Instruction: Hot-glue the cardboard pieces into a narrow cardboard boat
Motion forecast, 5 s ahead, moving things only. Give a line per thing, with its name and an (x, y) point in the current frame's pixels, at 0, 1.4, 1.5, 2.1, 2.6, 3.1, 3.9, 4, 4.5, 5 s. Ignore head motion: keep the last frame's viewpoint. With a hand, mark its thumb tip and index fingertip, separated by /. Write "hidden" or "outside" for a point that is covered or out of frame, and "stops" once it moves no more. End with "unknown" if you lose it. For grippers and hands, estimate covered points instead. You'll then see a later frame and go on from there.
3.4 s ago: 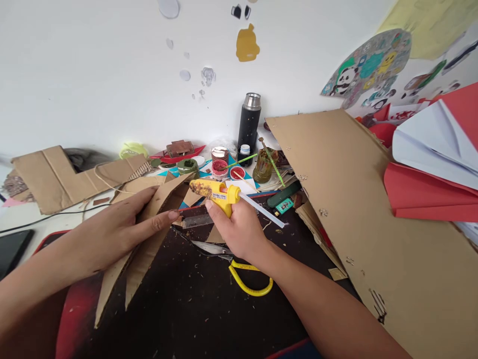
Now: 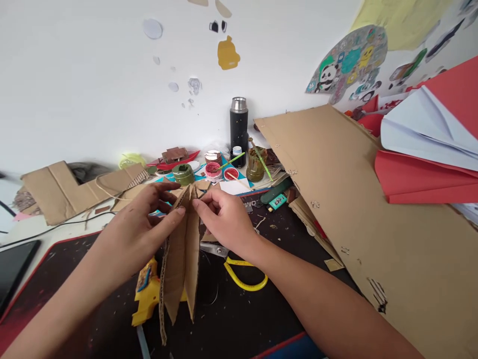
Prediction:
narrow cardboard boat: (180, 257) (166, 279) (169, 278) (172, 277) (173, 275) (173, 276) (177, 274) (178, 274) (180, 273) (182, 273)
left hand: (185, 205)/(180, 188) (180, 210)/(178, 215) (180, 210)/(178, 216) (182, 211)/(181, 216) (184, 212)/(183, 216) (185, 211)/(187, 212) (186, 211)/(189, 215) (186, 211)/(189, 216) stops

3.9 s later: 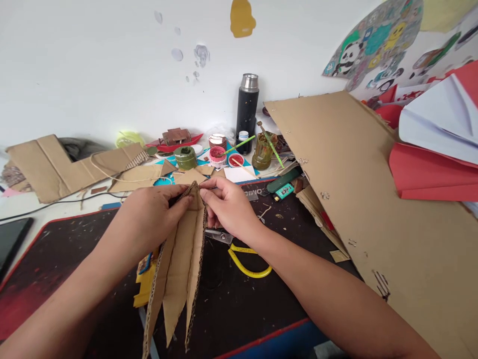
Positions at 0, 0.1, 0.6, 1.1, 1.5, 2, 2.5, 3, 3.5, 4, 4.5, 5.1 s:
narrow cardboard boat: (180, 259) (181, 259) (183, 259) (185, 258) (185, 257) (187, 257) (189, 257) stops

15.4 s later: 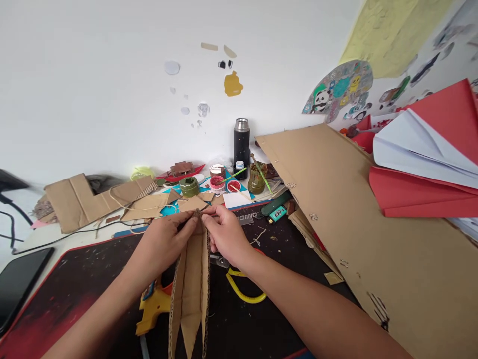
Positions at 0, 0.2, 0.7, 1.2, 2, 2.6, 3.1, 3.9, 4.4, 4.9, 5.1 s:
narrow cardboard boat: (192, 281) (192, 279) (191, 275) (196, 276) (191, 274) (193, 278) (190, 279) (180, 284) (182, 280) (189, 250) (188, 251)
left hand: (198, 217)/(202, 224) (197, 212)/(201, 221) (199, 207)/(204, 207) (195, 203)/(198, 211) (185, 195)/(182, 209) (169, 189)/(176, 205) (184, 198)/(181, 214) (189, 200)/(182, 215) (179, 194)/(184, 201) (189, 203)/(190, 200) (200, 214)/(196, 202)
right hand: (201, 215)/(201, 217) (202, 214)/(202, 215) (200, 210)/(202, 216) (195, 212)/(198, 227) (184, 224)/(187, 230) (187, 223)/(185, 232) (184, 226)/(184, 234) (181, 230)/(184, 238) (181, 230)/(185, 235) (202, 202)/(206, 211) (201, 201)/(204, 211)

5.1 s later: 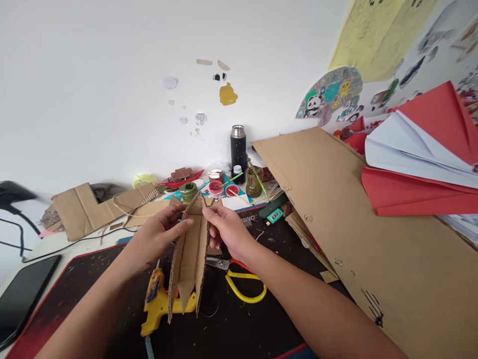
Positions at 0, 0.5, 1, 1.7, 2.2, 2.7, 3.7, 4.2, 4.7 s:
narrow cardboard boat: (189, 254) (185, 253) (186, 253) (174, 254) (186, 225) (176, 207) (171, 226) (183, 241) (182, 246)
left hand: (199, 219)/(195, 207) (196, 216)/(193, 210) (193, 215)/(191, 207) (188, 213)/(192, 212) (185, 232)/(190, 216) (187, 219)/(200, 215) (174, 206)/(176, 199) (192, 223)/(192, 220) (193, 222)/(192, 222)
right hand: (200, 206)/(203, 215) (200, 205)/(205, 218) (199, 207)/(205, 217) (196, 211)/(201, 225) (215, 195)/(215, 211) (216, 193)/(215, 208) (199, 209)/(200, 219) stops

